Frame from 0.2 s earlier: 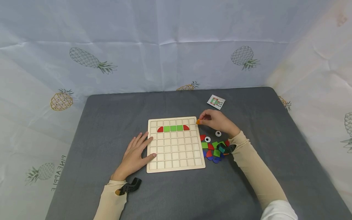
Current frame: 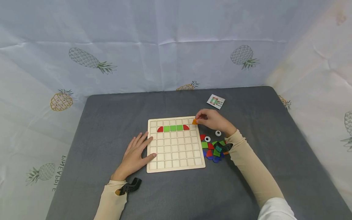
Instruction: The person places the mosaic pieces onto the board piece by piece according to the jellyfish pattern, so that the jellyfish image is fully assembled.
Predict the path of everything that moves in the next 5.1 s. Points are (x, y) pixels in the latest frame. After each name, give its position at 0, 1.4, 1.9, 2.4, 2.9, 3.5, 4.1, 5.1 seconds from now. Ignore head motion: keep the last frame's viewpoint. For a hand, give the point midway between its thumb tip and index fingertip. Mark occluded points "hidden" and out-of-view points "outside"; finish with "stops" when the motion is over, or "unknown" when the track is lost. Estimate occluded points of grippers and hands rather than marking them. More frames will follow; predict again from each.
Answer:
orange square tile: (195, 122) (187, 134) stops
red quarter-circle tile: (202, 137) (202, 137) (202, 137) (202, 137) (202, 137) (203, 136) (203, 133) (188, 140)
right hand: (196, 121) (186, 133) (188, 129) (198, 125) (201, 133) (202, 139) (203, 133) (187, 140)

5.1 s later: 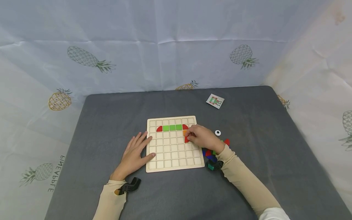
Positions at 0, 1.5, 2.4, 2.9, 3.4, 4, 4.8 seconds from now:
round white eye tile: (218, 133) (218, 133) (216, 133) (214, 131) (198, 124) (183, 128) (179, 133)
right hand: (187, 139) (212, 128) (215, 134) (213, 132) (197, 125) (181, 131) (177, 135)

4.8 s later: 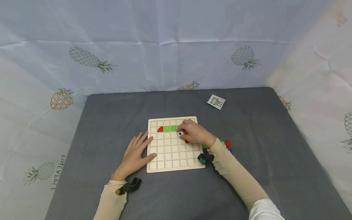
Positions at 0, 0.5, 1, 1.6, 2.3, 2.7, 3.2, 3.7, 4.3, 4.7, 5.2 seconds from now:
round white eye tile: (208, 139) (208, 139) (208, 139) (207, 138) (200, 130) (186, 128) (172, 129) (166, 133) stops
right hand: (178, 136) (181, 133) (198, 132) (206, 140) (198, 133) (184, 131) (169, 131) (163, 135) (165, 137) (166, 132) (176, 127)

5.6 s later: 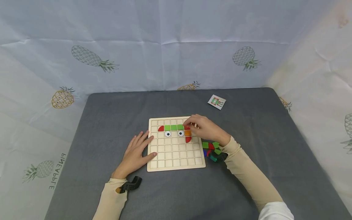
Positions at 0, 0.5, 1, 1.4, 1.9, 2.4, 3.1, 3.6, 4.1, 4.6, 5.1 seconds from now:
green square tile: (205, 145) (205, 145) (205, 145) (205, 145) (206, 145) (205, 144) (194, 129) (186, 127) (185, 126) (181, 129) (182, 138)
right hand: (187, 127) (196, 128) (204, 136) (206, 143) (205, 147) (207, 145) (196, 129) (187, 127) (185, 125) (181, 128) (181, 137)

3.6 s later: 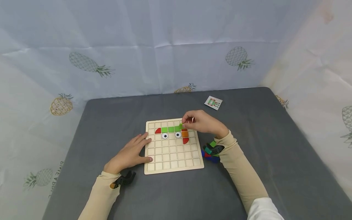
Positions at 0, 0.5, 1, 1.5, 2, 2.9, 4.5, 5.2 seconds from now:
green square tile: (181, 126) (180, 126) (177, 129) (178, 138) (179, 141) stops
green square tile: (213, 144) (213, 144) (213, 144) (213, 144) (213, 144) (213, 144) (209, 139) (198, 126)
right hand: (183, 126) (181, 125) (177, 128) (178, 138) (177, 139) (198, 123) (210, 140) (199, 125)

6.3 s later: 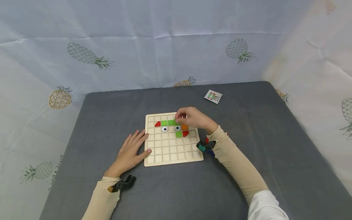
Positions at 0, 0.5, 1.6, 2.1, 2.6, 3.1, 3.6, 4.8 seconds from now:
green square tile: (177, 122) (172, 129) (172, 135) stops
green square tile: hidden hidden hidden hidden hidden (218, 135) (215, 132) (171, 127)
right hand: (175, 122) (171, 128) (170, 136) (189, 136) (215, 136) (219, 137) (215, 134) (169, 130)

